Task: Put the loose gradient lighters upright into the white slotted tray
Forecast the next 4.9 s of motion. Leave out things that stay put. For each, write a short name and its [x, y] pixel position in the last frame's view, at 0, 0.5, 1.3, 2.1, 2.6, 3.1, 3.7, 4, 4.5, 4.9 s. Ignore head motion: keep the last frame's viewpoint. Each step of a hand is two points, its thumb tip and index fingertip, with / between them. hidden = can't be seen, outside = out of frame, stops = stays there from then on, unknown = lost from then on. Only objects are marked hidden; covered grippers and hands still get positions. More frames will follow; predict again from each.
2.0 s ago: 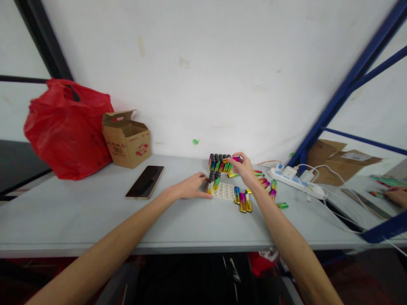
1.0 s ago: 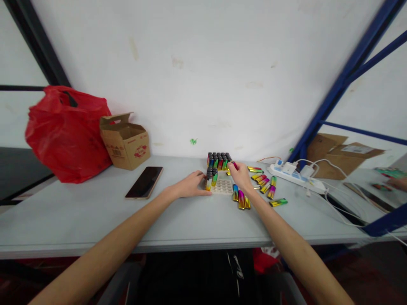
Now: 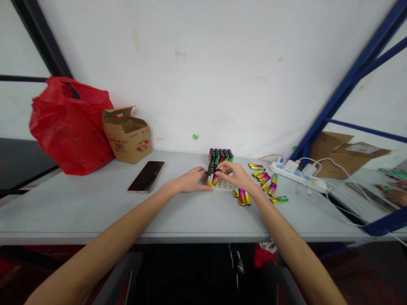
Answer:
green-gold gradient lighter: [234, 169] [234, 169] [234, 169] [236, 165] [235, 165] [231, 163] [233, 166] [231, 165] [226, 168] [217, 178]
right hand: [216, 173]/[216, 172] [216, 176]/[217, 174] [247, 163]/[245, 160] [237, 164]/[237, 160] [232, 159]/[232, 154] [231, 155]/[228, 157] [230, 156]/[232, 169] [228, 156]/[231, 169] [224, 161]/[223, 162] [215, 176]/[218, 173]

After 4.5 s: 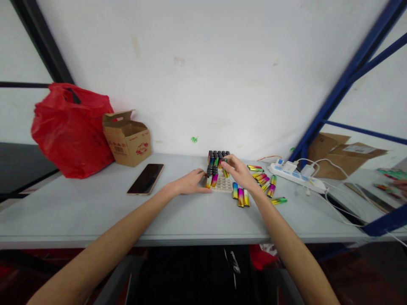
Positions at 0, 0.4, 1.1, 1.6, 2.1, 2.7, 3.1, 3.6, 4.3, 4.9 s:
green-gold gradient lighter: [225, 169] [216, 179] [215, 180] stops
green-gold gradient lighter: hidden hidden hidden hidden hidden hidden [275, 175] [264, 163] [235, 168] [233, 169]
red-gold gradient lighter: [255, 168] [255, 168] [255, 168] [253, 168] [243, 172] stops
right hand: [223, 162]/[221, 164] [214, 178]/[217, 174] [211, 183]/[221, 184] [251, 162]/[252, 161] [247, 166]/[247, 165] [275, 178]/[272, 176] [271, 177]/[276, 173] [260, 158]/[259, 158] [229, 165]/[233, 174] [226, 165]/[231, 174]

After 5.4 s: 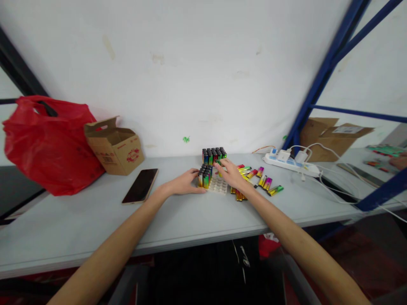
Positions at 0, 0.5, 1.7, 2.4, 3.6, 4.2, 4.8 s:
red-gold gradient lighter: [251, 175] [251, 175] [252, 172] [240, 148] [221, 171] [215, 174] [215, 174]
right hand: [215, 163]/[219, 170] [213, 170]/[219, 174] [256, 175]/[252, 172] [239, 141]/[240, 144] [216, 165]/[219, 169] [214, 174]/[216, 168] [214, 174]/[215, 168]

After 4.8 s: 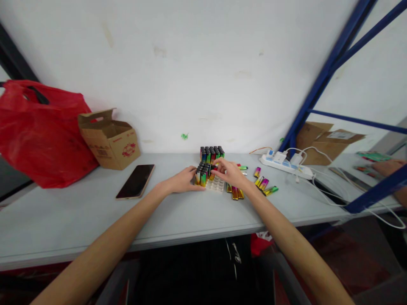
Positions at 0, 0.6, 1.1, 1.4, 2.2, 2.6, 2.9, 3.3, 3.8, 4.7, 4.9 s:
magenta-gold gradient lighter: [263, 184] [263, 184] [263, 184] [264, 175] [226, 155] [224, 162] [224, 166] [223, 164] [219, 167] [211, 176] [211, 176]
right hand: [211, 172]/[213, 167] [244, 158]/[244, 160] [260, 189]/[265, 174] [258, 178]/[261, 167] [222, 154]/[222, 149] [223, 153]/[222, 163] [221, 155]/[225, 169] [220, 155]/[222, 168] [214, 161]/[214, 162] [209, 172]/[212, 168] [216, 163]/[217, 163]

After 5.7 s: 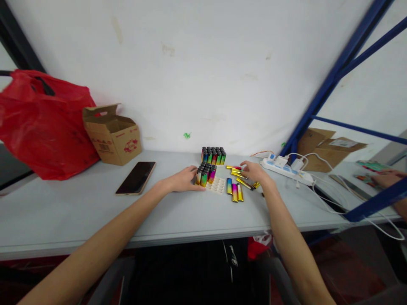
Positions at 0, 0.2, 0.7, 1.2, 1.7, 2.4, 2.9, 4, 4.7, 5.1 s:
green-gold gradient lighter: [238, 171] [240, 170] [238, 158] [233, 162] [227, 168] [217, 173] [211, 178] stops
gold gradient lighter: [239, 175] [239, 175] [239, 175] [239, 175] [239, 175] [239, 175] [239, 175] [239, 175] [236, 170] [237, 162]
right hand: [242, 173]/[239, 168] [241, 172]/[239, 170] [240, 152]/[240, 150] [233, 151]/[228, 160] [225, 158]/[227, 172] [215, 166]/[217, 166] [210, 172]/[215, 170] [238, 169]/[238, 167] [237, 173]/[240, 172] [232, 159]/[233, 161]

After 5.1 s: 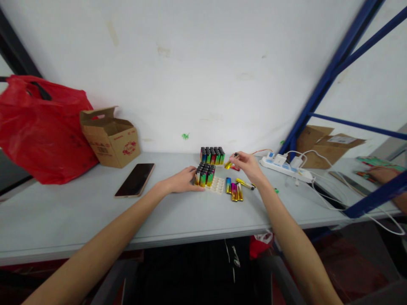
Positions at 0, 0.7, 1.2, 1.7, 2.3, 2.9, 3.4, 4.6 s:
gold gradient lighter: [231, 162] [225, 168] [225, 168] [223, 167] [212, 179] [209, 181] stops
magenta-gold gradient lighter: [256, 174] [256, 174] [256, 174] [256, 174] [256, 174] [256, 174] [256, 174] [249, 167]
right hand: [231, 158]/[232, 161] [216, 165]/[226, 174] [217, 165]/[225, 174] [217, 164]/[219, 169] [210, 174]/[210, 173] [208, 179]/[209, 176] [207, 179]/[206, 173] [244, 165]/[246, 162]

